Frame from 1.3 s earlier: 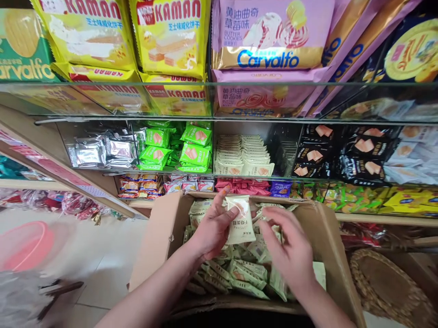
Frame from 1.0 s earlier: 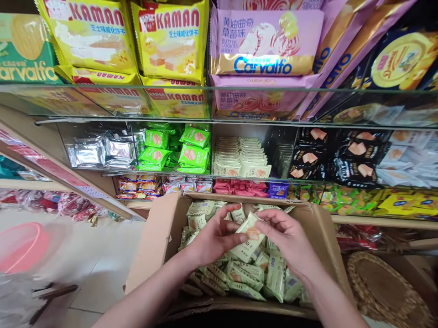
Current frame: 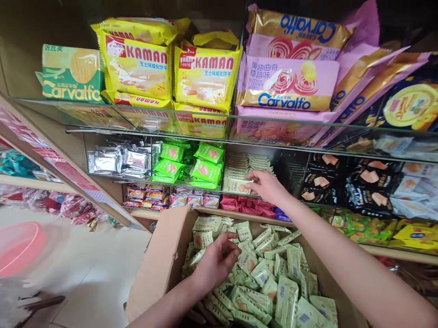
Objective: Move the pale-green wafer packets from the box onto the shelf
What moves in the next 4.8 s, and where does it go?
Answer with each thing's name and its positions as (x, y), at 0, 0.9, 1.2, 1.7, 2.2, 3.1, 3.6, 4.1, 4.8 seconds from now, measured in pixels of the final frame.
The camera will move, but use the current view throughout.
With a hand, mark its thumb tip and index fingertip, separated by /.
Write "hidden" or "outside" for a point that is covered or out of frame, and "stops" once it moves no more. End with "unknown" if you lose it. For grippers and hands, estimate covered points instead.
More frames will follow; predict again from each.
pale-green wafer packet: hidden hidden hidden hidden (260, 236) (254, 235) (262, 256) (276, 226) hidden
left hand: (241, 251)/(239, 239) (243, 279)/(248, 282) (244, 280)/(248, 281) (244, 277)/(247, 277) (261, 235)/(258, 227) (256, 224)/(252, 214) (273, 252)/(257, 224) (249, 238)/(242, 217) (245, 247)/(242, 232)
right hand: (247, 184)/(245, 180) (253, 258)/(249, 252) (261, 276)/(246, 256) (270, 267)/(269, 278) (276, 230)/(274, 232) (250, 271)/(246, 268) (275, 234)/(270, 238) (291, 224)/(284, 215) (281, 186)/(273, 181)

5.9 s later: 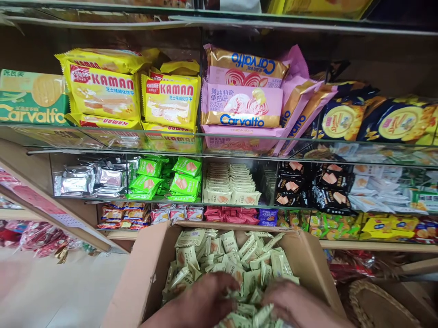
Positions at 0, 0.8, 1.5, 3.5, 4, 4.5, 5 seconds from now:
pale-green wafer packet: hidden (248, 253) (254, 200) hidden hidden hidden hidden
left hand: (233, 303)/(240, 285) (241, 242)/(239, 239) (238, 252)/(233, 248) (245, 293)/(242, 289) (245, 296)/(241, 291) (246, 293)/(242, 290) (252, 247)/(254, 243)

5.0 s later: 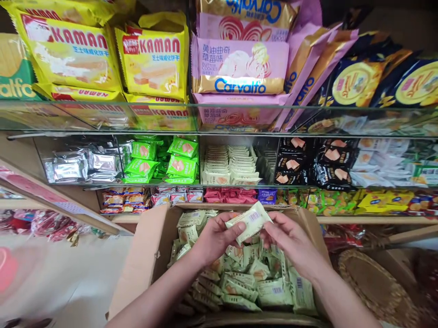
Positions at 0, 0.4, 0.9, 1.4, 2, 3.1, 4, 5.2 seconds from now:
pale-green wafer packet: (249, 222) (247, 219) (240, 232) (243, 230) (241, 217) hidden hidden hidden
left hand: (249, 225)/(251, 221) (232, 211)/(235, 207) (239, 227)/(236, 207) (230, 226)/(228, 219) (226, 227)/(220, 221) (237, 254)/(233, 249) (236, 260)/(235, 256) (224, 284)/(229, 277)
right hand: (263, 224)/(258, 223) (266, 234)/(258, 229) (248, 236)/(245, 229) (247, 225)/(255, 213) (246, 216)/(251, 204) (252, 161)/(251, 164) (245, 171)/(246, 174) unknown

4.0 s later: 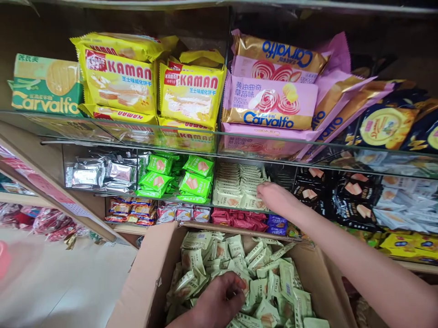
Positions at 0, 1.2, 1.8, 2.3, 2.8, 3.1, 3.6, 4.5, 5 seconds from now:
pale-green wafer packet: hidden hidden (246, 314) (237, 281) (252, 253) (247, 258) (249, 265) (234, 273) (231, 273)
left hand: (247, 299)/(245, 294) outside/(237, 320) (233, 309)/(243, 290) (227, 274)/(223, 260) (237, 251)/(229, 238) (242, 251)/(232, 227) (251, 262)/(239, 239) (234, 268)/(227, 250) (231, 267)/(224, 250)

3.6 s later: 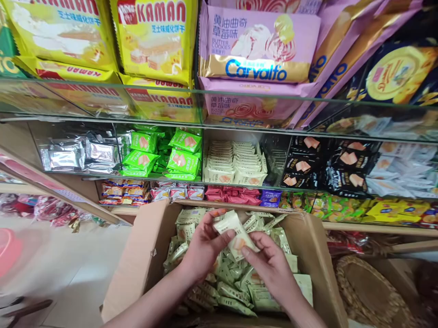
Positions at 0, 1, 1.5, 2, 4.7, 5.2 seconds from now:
pale-green wafer packet: (235, 234) (221, 243) (218, 242) (213, 224) hidden hidden
left hand: (237, 231)/(227, 212) (221, 238)/(216, 223) (218, 237)/(212, 223) (209, 224)/(202, 211) (233, 249)/(229, 237) (232, 250)/(229, 237)

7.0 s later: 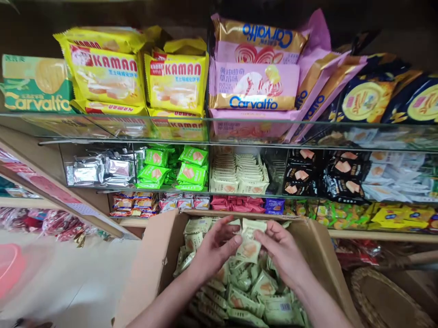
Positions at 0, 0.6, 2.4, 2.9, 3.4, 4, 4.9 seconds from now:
pale-green wafer packet: (250, 241) (242, 243) hidden hidden hidden hidden hidden
left hand: (241, 240)/(239, 223) (239, 234)/(240, 239) (237, 257)/(235, 258) (239, 263)/(235, 263) (240, 265)/(237, 267) (241, 268)/(235, 271) (243, 225)/(243, 232)
right hand: (256, 234)/(262, 239) (244, 248)/(245, 237) (225, 149)/(225, 143) (224, 149)/(225, 143) unknown

